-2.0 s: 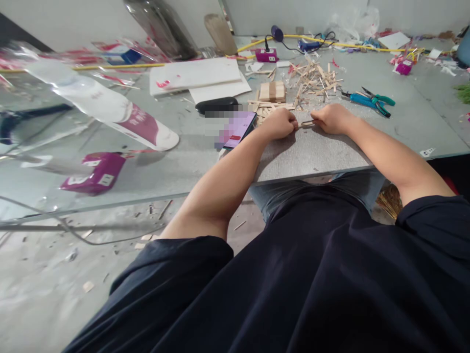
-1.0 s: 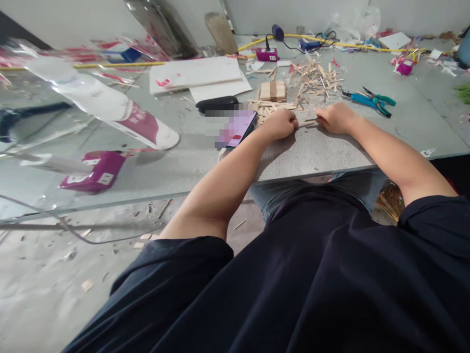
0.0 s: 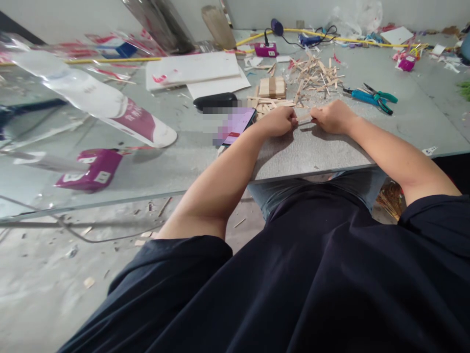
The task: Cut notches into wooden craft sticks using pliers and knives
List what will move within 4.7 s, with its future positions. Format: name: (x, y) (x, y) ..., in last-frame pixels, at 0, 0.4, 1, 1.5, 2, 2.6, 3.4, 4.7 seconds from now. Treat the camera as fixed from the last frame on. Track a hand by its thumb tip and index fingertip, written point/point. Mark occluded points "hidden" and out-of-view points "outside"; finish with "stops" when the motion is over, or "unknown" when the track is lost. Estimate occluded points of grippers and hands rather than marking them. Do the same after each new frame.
wooden craft stick: (304, 121) (304, 121) (304, 121) (304, 120) (304, 121) (304, 121) (304, 120) (307, 111)
pink folding knife: (312, 121) (312, 121) (312, 120) (312, 119) (312, 120) (311, 120) (312, 118) (321, 96)
left hand: (294, 126)/(294, 126) (294, 126)/(293, 125) (295, 125)/(293, 126) (294, 124)/(293, 128) (295, 125)/(294, 128) (295, 125)/(294, 128) (295, 126)/(294, 128) (303, 119)/(305, 119)
right hand: (313, 120)/(312, 117) (315, 120)/(314, 118) (316, 120)/(316, 118) (315, 119)/(316, 118) (315, 120)/(315, 119) (315, 120)/(314, 120) (315, 119)/(314, 118) (316, 85)/(316, 112)

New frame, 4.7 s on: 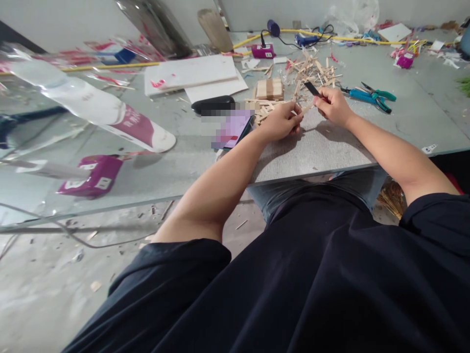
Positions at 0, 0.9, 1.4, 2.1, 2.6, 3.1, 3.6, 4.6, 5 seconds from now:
wooden craft stick: (305, 111) (309, 171) (304, 171) (309, 174) (308, 152) (315, 151) (314, 154) stops
pink folding knife: (319, 96) (325, 154) (330, 196) (326, 185) (325, 128) (329, 140) stops
blue utility knife: (361, 95) (361, 95) (361, 95) (361, 95) (361, 95) (355, 93) (350, 92) (380, 98) (351, 107)
teal-handled pliers: (377, 94) (377, 94) (377, 94) (377, 94) (377, 94) (377, 94) (377, 94) (385, 91) (357, 99)
left hand: (301, 119)/(303, 119) (312, 177)/(313, 183) (308, 177)/(308, 182) (316, 183)/(313, 180) (306, 161)/(307, 166) (309, 157)/(311, 162) (308, 159)/(310, 162) stops
right hand: (313, 85)/(314, 112) (325, 189)/(322, 205) (332, 181)/(328, 193) (323, 185)/(325, 189) (315, 129)/(321, 135) (337, 101)/(339, 107) (350, 98)/(351, 92) (377, 106)/(386, 101) (353, 112)/(359, 109)

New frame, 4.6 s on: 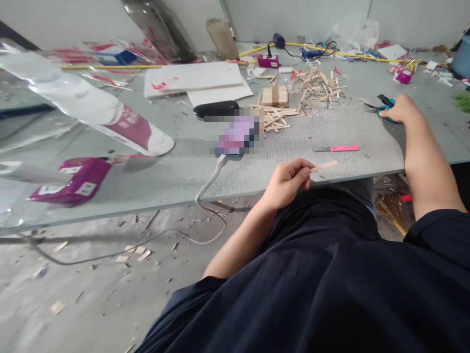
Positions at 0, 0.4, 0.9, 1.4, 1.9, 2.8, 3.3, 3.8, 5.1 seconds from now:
wooden craft stick: (323, 167) (324, 165) (312, 173) (312, 170) (309, 169) (310, 169) (310, 169) (312, 170) (315, 172)
blue utility knife: (382, 110) (356, 117) (335, 151) (331, 159) (323, 166) (319, 167) (316, 167) (324, 167) (324, 166)
teal-handled pliers: (388, 103) (362, 110) (351, 117) stops
left hand: (313, 171)/(316, 172) (315, 170)/(316, 171) (300, 167)/(303, 167) (305, 189)/(318, 171) (306, 185)/(318, 172) (305, 185)/(311, 172) (304, 185)/(305, 166) (313, 184)/(306, 169) (314, 182)/(306, 170)
right hand: (379, 117)/(387, 112) (357, 121)/(362, 119) (328, 158)/(326, 155) (326, 165)/(331, 169) (322, 170)/(326, 173) (322, 173)/(325, 175) (322, 170)/(327, 170) (323, 172)/(329, 173) (328, 175)/(327, 159)

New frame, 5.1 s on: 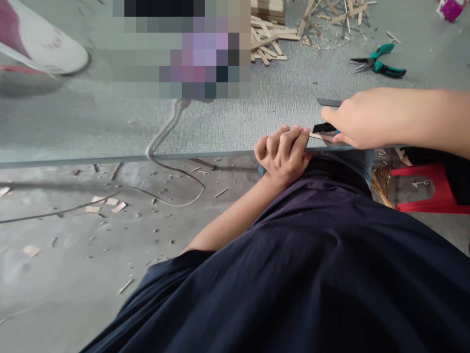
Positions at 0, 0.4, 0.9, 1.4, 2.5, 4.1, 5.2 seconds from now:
wooden craft stick: (314, 135) (313, 135) (312, 135) (313, 134) (314, 135) (387, 97) (352, 137)
blue utility knife: (333, 128) (323, 129) (320, 128) (319, 129) (337, 125) (404, 129) (393, 126)
left hand: (312, 148)/(302, 132) (316, 150)/(302, 131) (316, 151)/(301, 131) (314, 149)/(301, 131) (316, 154)/(302, 133) (323, 146)/(319, 148) (331, 183)/(326, 175)
right hand: (333, 141)/(332, 121) (330, 136)/(325, 124) (336, 127)/(330, 127) (343, 123)/(329, 131) (344, 127)/(343, 119) (398, 93)/(413, 100) (372, 117)/(380, 116)

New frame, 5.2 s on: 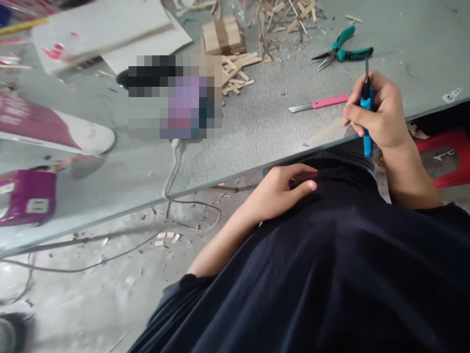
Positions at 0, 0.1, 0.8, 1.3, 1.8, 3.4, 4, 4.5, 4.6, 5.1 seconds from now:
wooden craft stick: (329, 131) (327, 142) (310, 154) (301, 145) (304, 145) (300, 149) (306, 153) (309, 158) (307, 158) (307, 163)
blue utility knife: (366, 108) (365, 114) (342, 164) (339, 169) (357, 135) (341, 130) (356, 177) (347, 208) stops
left hand: (322, 181)/(320, 173) (309, 176)/(317, 173) (310, 162)/(316, 182) (301, 150)/(306, 172) (306, 148)/(307, 175) (301, 141)/(305, 174) (314, 161)/(308, 179) (318, 172)/(316, 167) (321, 181)/(314, 162) (314, 179)/(318, 164)
right hand: (338, 107)/(353, 100) (333, 120)/(350, 110) (341, 148)/(335, 155) (357, 180)/(335, 166) (355, 156)/(338, 137) (352, 103)/(350, 134) (417, 246)/(356, 188) (397, 325)/(365, 228) (396, 325)/(366, 227) (380, 319)/(357, 226)

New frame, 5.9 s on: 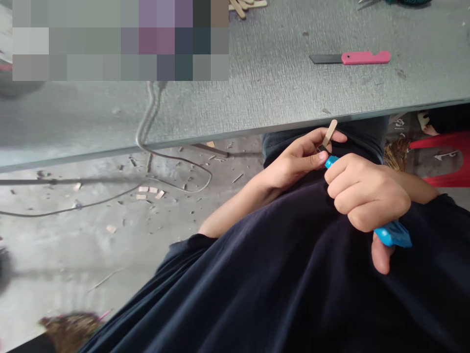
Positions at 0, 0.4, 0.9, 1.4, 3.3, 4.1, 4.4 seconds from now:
wooden craft stick: (329, 135) (327, 135) (324, 135) (322, 135) (329, 109) (321, 116) (320, 117)
blue utility knife: (360, 196) (358, 195) (357, 195) (352, 197) (401, 171) (392, 130) (386, 130)
left hand: (339, 154)/(345, 143) (335, 143)/(340, 143) (324, 135)/(329, 148) (319, 134)/(329, 147) (329, 126)/(330, 97) (318, 124)/(311, 101) (310, 135)/(305, 118)
right hand: (377, 301)/(369, 221) (375, 299)/(370, 220) (373, 300)/(369, 219) (368, 300)/(364, 220) outside/(427, 193) (448, 159)/(387, 148) (447, 165)/(383, 147)

